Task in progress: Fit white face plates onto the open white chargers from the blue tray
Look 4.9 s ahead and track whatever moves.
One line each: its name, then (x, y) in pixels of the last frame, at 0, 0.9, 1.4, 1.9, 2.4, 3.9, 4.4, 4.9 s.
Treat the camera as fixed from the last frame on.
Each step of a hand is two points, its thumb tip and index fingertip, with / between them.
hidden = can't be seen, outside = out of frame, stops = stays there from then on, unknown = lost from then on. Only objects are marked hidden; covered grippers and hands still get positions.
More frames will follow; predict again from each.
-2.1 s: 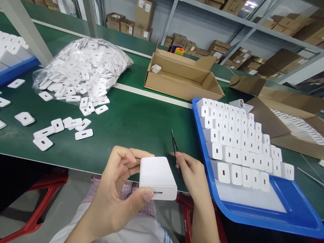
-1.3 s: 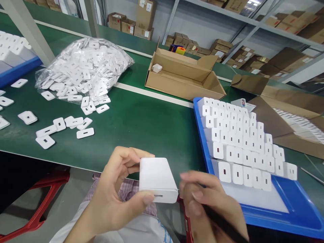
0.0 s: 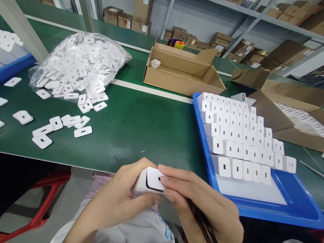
white charger body: (144, 182) (141, 181) (157, 181) (144, 183) (148, 184) (131, 193) (130, 200) (128, 176)
white face plate: (157, 179) (155, 174) (183, 159) (154, 181) (151, 186) (132, 199) (130, 207) (129, 178)
black tweezers: (201, 221) (200, 216) (250, 203) (195, 223) (193, 220) hidden hidden (206, 201)
left hand: (160, 196)/(159, 186) (160, 194)/(160, 179) (176, 213)/(157, 168) (170, 198)/(156, 180) (150, 190)/(163, 180) (133, 206)/(128, 183) (136, 206)/(136, 196) (125, 171)/(124, 170)
right hand: (166, 183)/(159, 184) (165, 179)/(160, 180) (189, 156)/(181, 162) (161, 193)/(157, 185) (157, 190)/(153, 179) unknown

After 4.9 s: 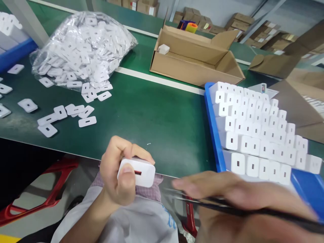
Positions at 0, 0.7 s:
white charger body: (137, 171) (171, 187)
white face plate: (137, 173) (172, 192)
black tweezers: (233, 208) (169, 140)
left hand: (134, 166)/(132, 164) (168, 188)/(169, 182)
right hand: (294, 192)/(240, 182) (177, 179)/(166, 161)

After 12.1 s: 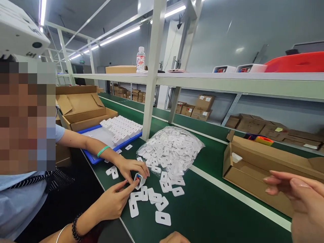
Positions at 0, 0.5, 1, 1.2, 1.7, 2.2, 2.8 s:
open white charger with red port: (139, 180) (139, 180) (139, 180) (139, 180) (138, 173) (134, 171) (135, 170)
left hand: (123, 179)/(137, 185) (121, 182)/(135, 190) (125, 190)/(128, 194) (126, 190)/(130, 191) (122, 182)/(126, 190) (122, 185)/(125, 192) (120, 189)/(117, 199)

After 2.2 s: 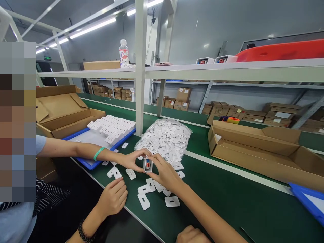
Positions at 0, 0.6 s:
left hand: (128, 182)/(132, 189) (128, 187)/(127, 197)

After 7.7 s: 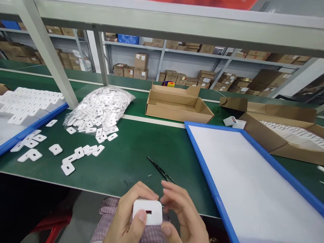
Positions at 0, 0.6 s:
left hand: (145, 206)/(155, 204) (146, 214)/(161, 207)
right hand: (162, 222)/(158, 197) (160, 211)/(148, 195)

